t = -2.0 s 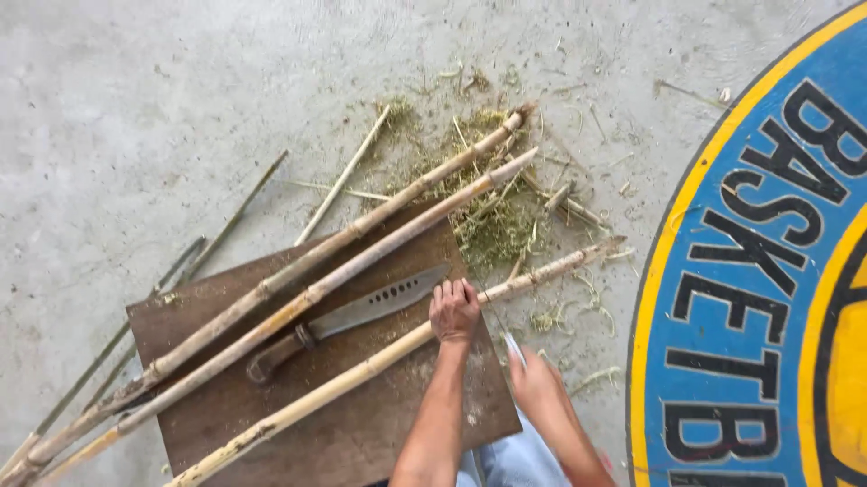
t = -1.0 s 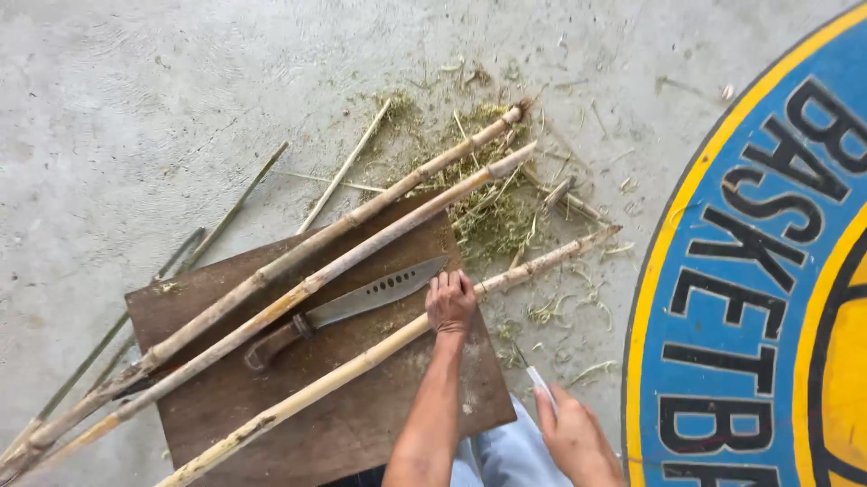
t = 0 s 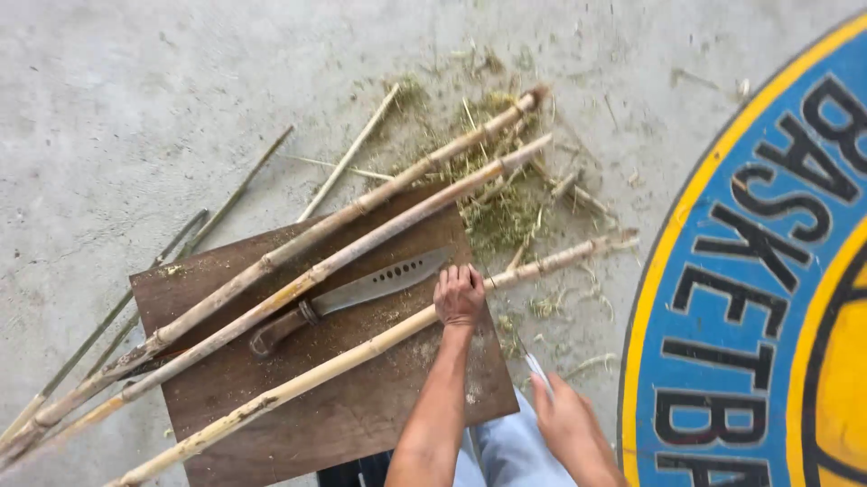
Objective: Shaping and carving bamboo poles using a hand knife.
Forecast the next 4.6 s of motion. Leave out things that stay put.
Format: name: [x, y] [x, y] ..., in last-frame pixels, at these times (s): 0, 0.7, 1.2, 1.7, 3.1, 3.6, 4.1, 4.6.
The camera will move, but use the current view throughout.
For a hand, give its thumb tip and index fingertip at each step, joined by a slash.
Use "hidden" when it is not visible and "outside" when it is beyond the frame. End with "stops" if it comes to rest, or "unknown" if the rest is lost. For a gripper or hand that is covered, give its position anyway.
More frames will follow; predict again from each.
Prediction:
small hand saw with a pale handle: [531, 361] [536, 382] [537, 380] [537, 378] [510, 334] [527, 369] [544, 393] [535, 385]
right hand: [537, 388]/[541, 393] [544, 400]/[547, 402] [542, 395]/[546, 398] [543, 396]/[545, 398] [512, 344]/[515, 348] [532, 385]/[532, 382] [550, 418]/[554, 414] [541, 406]/[544, 409]

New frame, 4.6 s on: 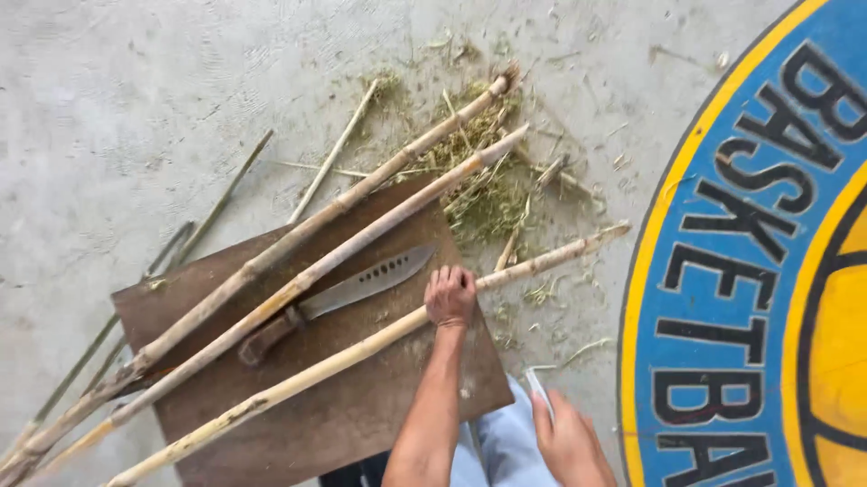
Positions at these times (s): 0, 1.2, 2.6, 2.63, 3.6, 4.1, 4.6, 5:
small hand saw with a pale handle: [531, 377] [536, 376] [506, 318] [511, 331] [499, 304] [497, 301] [495, 301] [522, 346]
pale scraped bamboo pole: [375, 342] [385, 340] [397, 336] [394, 337] [392, 341] [380, 345] [373, 344] [369, 346]
right hand: [537, 398]/[540, 401] [544, 397]/[547, 399] [509, 330]/[512, 338] [519, 348]/[520, 352] [502, 314]/[507, 322] [500, 302]/[503, 306] [500, 315]/[505, 323] [527, 361]/[529, 364]

